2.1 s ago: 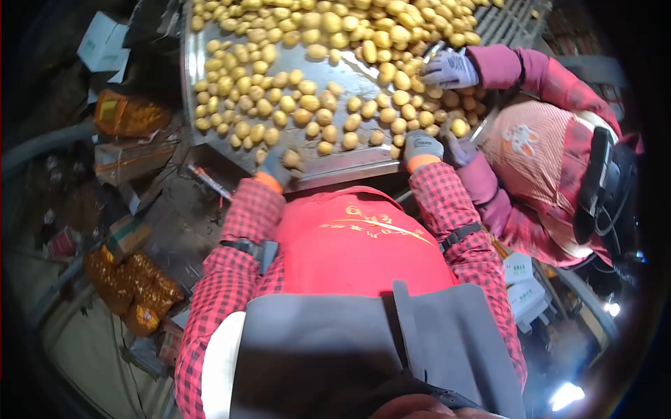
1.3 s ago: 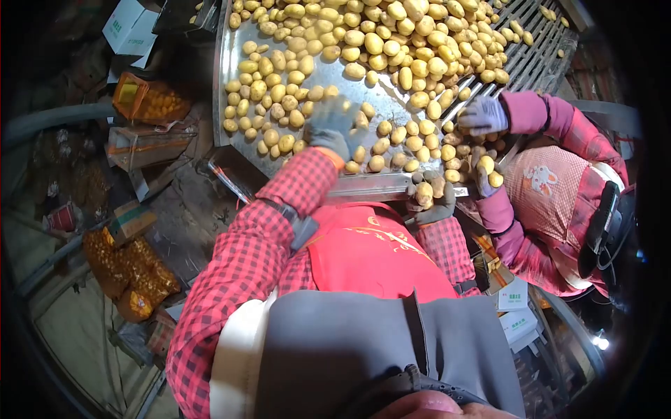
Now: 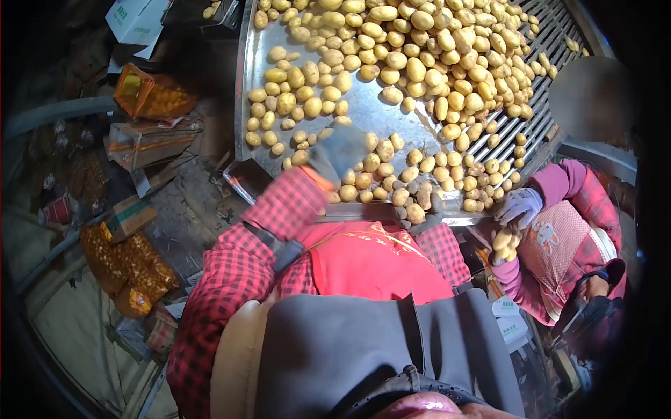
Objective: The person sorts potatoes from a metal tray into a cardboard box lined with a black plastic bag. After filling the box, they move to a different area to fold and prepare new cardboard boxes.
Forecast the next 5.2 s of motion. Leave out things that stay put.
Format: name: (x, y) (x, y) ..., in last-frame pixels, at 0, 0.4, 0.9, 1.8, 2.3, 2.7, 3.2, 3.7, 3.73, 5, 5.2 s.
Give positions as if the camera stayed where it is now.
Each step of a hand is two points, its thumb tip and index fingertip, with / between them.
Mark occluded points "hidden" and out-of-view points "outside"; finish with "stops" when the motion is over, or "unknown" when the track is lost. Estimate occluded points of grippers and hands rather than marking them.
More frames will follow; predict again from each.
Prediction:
handful of brownish potatoes: (414, 203) (413, 202) (433, 235) (443, 312) hidden hidden hidden hidden hidden hidden hidden
small brownish potatoes: hidden hidden (298, 128) (437, 247) (473, 273) hidden hidden hidden hidden hidden hidden
left hand: (360, 151)/(362, 145) (275, 111)/(279, 95) (299, 114)/(306, 115) (455, 236)/(450, 239) (475, 279)/(480, 263) (452, 289)/(460, 275) (382, 188)/(385, 162) (309, 186)/(295, 169) (315, 191)/(305, 171) (364, 190)/(365, 173) (341, 147)/(336, 135)
right hand: (439, 194)/(415, 192) (441, 195)/(423, 200) (460, 230)/(437, 217) (458, 314)/(449, 312) (491, 292)/(488, 279) (477, 283)/(474, 279) (468, 265)/(464, 261) (444, 237)/(442, 243) (442, 235)/(439, 240) (416, 188)/(416, 174) (427, 167)/(427, 155)

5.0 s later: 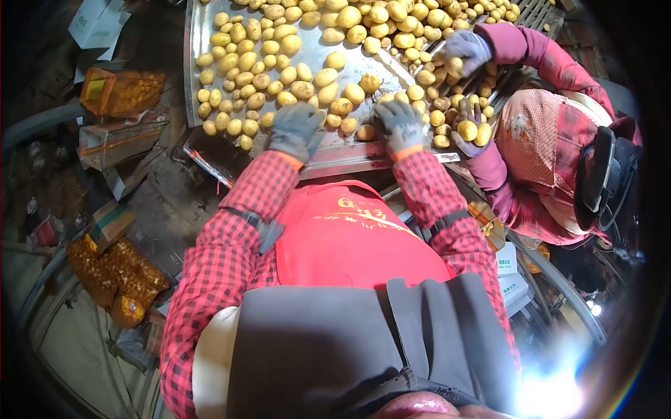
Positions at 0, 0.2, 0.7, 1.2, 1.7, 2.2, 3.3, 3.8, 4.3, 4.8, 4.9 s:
left hand: (320, 131)/(319, 114) (289, 89)/(281, 77) (311, 135)/(288, 120) (352, 111)/(345, 107) (341, 118)/(350, 104) (321, 114)/(321, 106) (356, 125)/(356, 119) (392, 114)/(395, 100) (350, 122)/(342, 101) (355, 78)/(353, 63) (356, 75)/(354, 61)
right hand: (380, 123)/(376, 107) (390, 103)/(388, 91) (375, 112)/(372, 107) (360, 128)/(355, 104) (347, 118)/(355, 98) (415, 131)/(416, 115) (431, 197)/(430, 190) (435, 214)/(434, 208) (430, 182)/(417, 166) (424, 150)/(401, 142) (424, 151)/(401, 143)

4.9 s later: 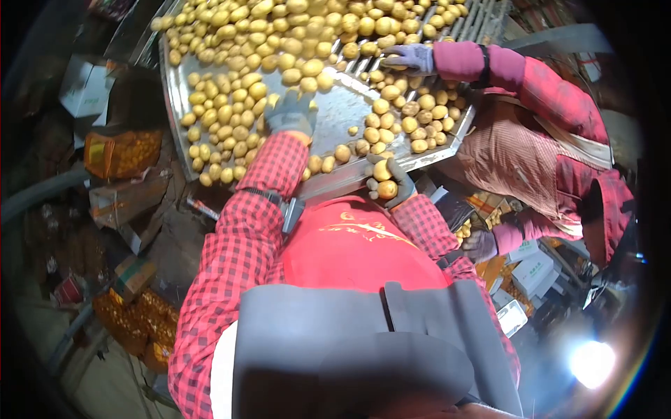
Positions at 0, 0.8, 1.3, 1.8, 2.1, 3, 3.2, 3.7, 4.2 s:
handful of yellow potatoes: (385, 180) (505, 298) (425, 207) (437, 219) (456, 259) (432, 293) (430, 296) (435, 295) (436, 295)
left hand: (315, 106)/(310, 94) (325, 80)/(315, 63) (324, 114)/(322, 100) (427, 242)/(451, 218) (430, 239)/(444, 223) (378, 191)/(398, 181) stops
right hand: (393, 160)/(371, 158) (519, 298)/(516, 287) (437, 198)/(417, 182) (454, 206)/(438, 196) (477, 261)/(466, 245) (449, 298)/(443, 283) (445, 301)/(439, 286) (445, 302)/(444, 288) (448, 301)/(443, 290)

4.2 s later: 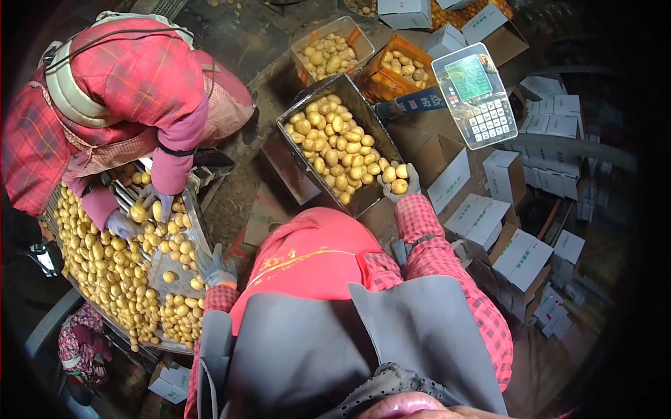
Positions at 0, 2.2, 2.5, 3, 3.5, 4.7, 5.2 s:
handful of yellow potatoes: (395, 178) (350, 201) (327, 233) (309, 241) (325, 245) (375, 193) hidden
left hand: (229, 263)/(219, 246) (302, 211)/(306, 203) (302, 201)/(332, 194) (284, 226)/(311, 219) (304, 230)/(328, 225) (156, 263)/(159, 258) (195, 190)/(170, 199)
right hand: (410, 163)/(394, 162) (345, 200)/(338, 198) (328, 249)/(315, 224) (338, 217)/(330, 201) (337, 251)/(324, 229) (365, 176)/(360, 182) (359, 170)/(361, 157)

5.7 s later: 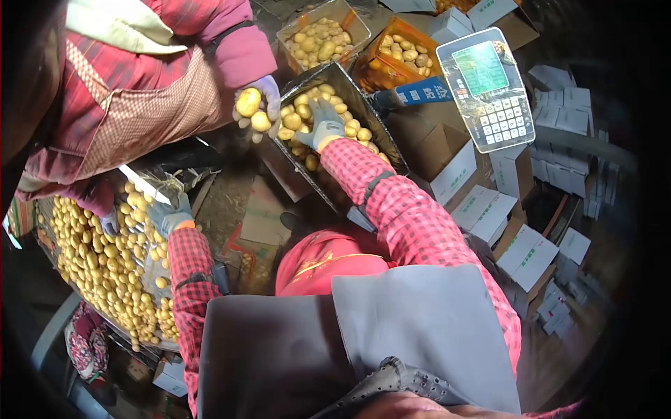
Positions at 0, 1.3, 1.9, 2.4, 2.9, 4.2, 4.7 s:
right hand: (300, 136)/(313, 101) (308, 160)/(300, 138) (312, 165)/(311, 148) (306, 128)/(302, 117) (412, 126)/(415, 129) (399, 147)/(398, 150) (398, 163)/(409, 145)

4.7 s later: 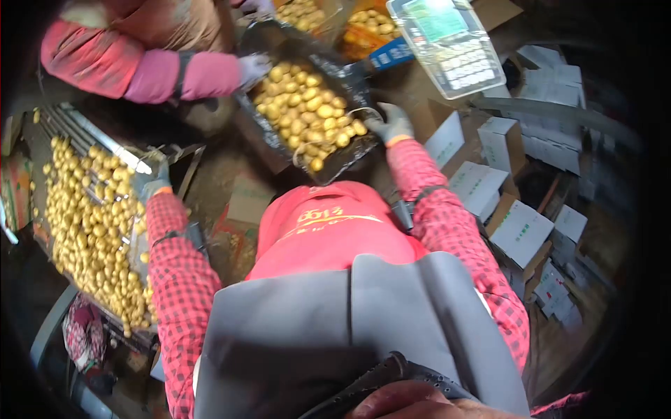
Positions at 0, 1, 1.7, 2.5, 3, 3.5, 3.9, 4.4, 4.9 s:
black plastic bag: (309, 107) (309, 107) (287, 103) (302, 116) stops
loop of string: (362, 113) (243, 130) (60, 144) hidden hidden hidden hidden hidden hidden
left hand: (164, 163)/(140, 167) (166, 173)/(137, 169) (167, 168)/(140, 169) (333, 128)/(335, 122) (303, 131)/(300, 134) (327, 135)/(327, 131) (323, 134)/(322, 131) (282, 117)/(283, 114) (306, 130)/(307, 125)
right hand: (369, 121)/(379, 104) (214, 136)/(218, 136) (309, 94)/(319, 78) (314, 156)/(314, 151) (324, 150)/(321, 137) (372, 105)/(371, 98) (369, 111)/(368, 106) (321, 174)/(321, 173) (358, 155)/(374, 151)

